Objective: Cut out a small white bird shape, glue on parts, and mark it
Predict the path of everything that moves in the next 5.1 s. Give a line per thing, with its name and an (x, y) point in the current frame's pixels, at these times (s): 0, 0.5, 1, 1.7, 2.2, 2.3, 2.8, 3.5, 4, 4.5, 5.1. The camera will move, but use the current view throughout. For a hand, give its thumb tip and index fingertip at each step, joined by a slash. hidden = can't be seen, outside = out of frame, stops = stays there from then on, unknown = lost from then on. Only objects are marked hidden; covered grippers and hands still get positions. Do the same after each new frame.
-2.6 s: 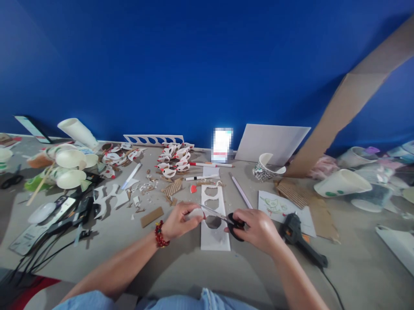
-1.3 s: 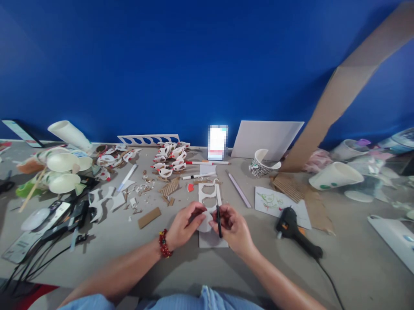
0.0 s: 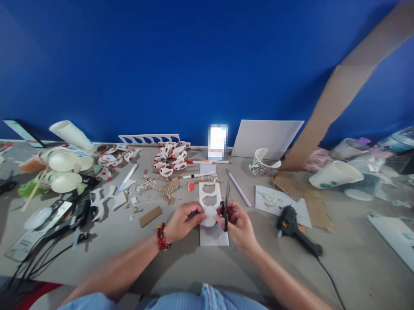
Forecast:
small white bird cutout: (209, 217) (210, 213) (207, 215) (209, 217) (207, 215) (207, 215) (206, 215) (200, 211) (197, 210) stops
left hand: (207, 215)/(202, 221) (210, 220)/(208, 223) (209, 226)/(211, 216) (206, 216)/(207, 212) (203, 213)/(201, 211) (204, 214)/(202, 212) (205, 215)/(202, 214) (199, 210)/(199, 210) (196, 213)/(198, 207) stops
right hand: (214, 218)/(223, 212) (213, 222)/(219, 213) (213, 221)/(220, 211) (214, 220)/(221, 213) (216, 220)/(220, 212) (215, 220)/(220, 213) (221, 213)/(226, 209) (217, 221)/(226, 218) (225, 225)/(231, 221) stops

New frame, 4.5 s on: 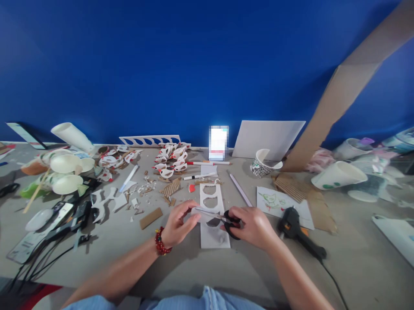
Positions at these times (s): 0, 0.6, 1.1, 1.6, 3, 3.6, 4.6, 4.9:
left hand: (197, 215)/(200, 211) (197, 215)/(200, 211) (197, 216)/(200, 212) (197, 214)/(201, 211) (199, 220)/(201, 224) (200, 216)/(204, 222) (198, 212)/(203, 206) (199, 213)/(204, 208)

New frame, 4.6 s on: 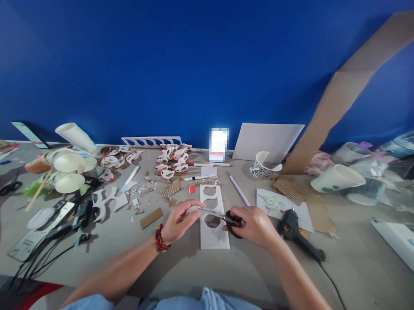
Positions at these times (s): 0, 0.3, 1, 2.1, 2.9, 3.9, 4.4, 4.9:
left hand: (198, 212)/(202, 207) (199, 213)/(204, 208) (199, 213)/(201, 208) (200, 215)/(199, 215) (200, 216)/(200, 215) (201, 218)/(199, 220) (203, 220)/(200, 222) (201, 216)/(202, 216)

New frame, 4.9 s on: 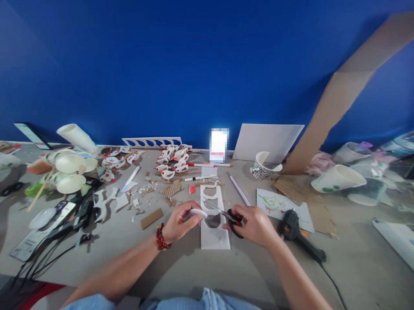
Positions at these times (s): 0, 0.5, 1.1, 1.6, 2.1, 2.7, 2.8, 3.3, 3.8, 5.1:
small white bird cutout: (198, 213) (195, 211) (195, 211) (195, 210) (195, 210) (193, 209) stops
left hand: (201, 217)/(202, 216) (198, 214)/(199, 211) (198, 213)/(198, 212) (198, 212)/(198, 211) (198, 211)/(197, 212) (197, 209)/(195, 209) (197, 209)/(195, 208) (196, 208)/(195, 208) (195, 206)/(194, 205) (197, 208)/(195, 208)

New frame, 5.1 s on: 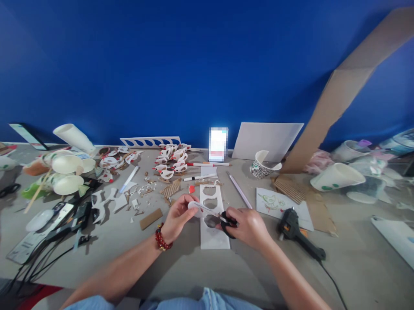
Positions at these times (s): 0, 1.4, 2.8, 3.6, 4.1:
black-handled scissors: (221, 218) (235, 205) (234, 199) stops
small white bird cutout: (194, 207) (200, 213) (209, 215) stops
left hand: (197, 208)/(195, 208) (199, 208)/(200, 205) (206, 220)/(207, 206) (208, 227)/(210, 209) (207, 226)/(208, 209)
right hand: (223, 222)/(231, 224) (235, 208)/(242, 207) (216, 221)/(216, 214) stops

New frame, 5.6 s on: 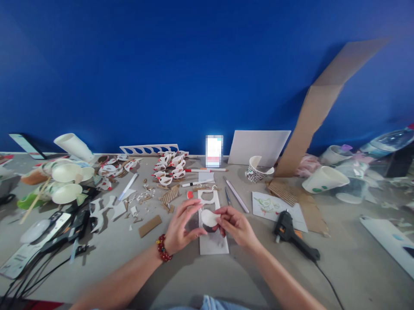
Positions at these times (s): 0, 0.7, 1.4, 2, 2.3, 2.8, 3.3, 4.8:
small white bird cutout: (210, 219) (189, 203) (196, 205) (203, 204) (203, 223) stops
white foam strip with three cutout holes: (212, 223) (212, 222) (226, 216) (230, 212) stops
left hand: (204, 229)/(202, 207) (192, 209)/(187, 200) (196, 211)/(194, 200) (204, 214)/(203, 203) (201, 230)/(203, 217) (204, 202)/(203, 195) (200, 190)/(202, 192) (194, 219)/(195, 222)
right hand: (218, 218)/(216, 216) (209, 242)/(203, 227) (216, 238)/(210, 221) (222, 228)/(215, 219) (223, 221)/(216, 217) (218, 225)/(213, 221) (220, 223)/(215, 220) (247, 211)/(244, 213)

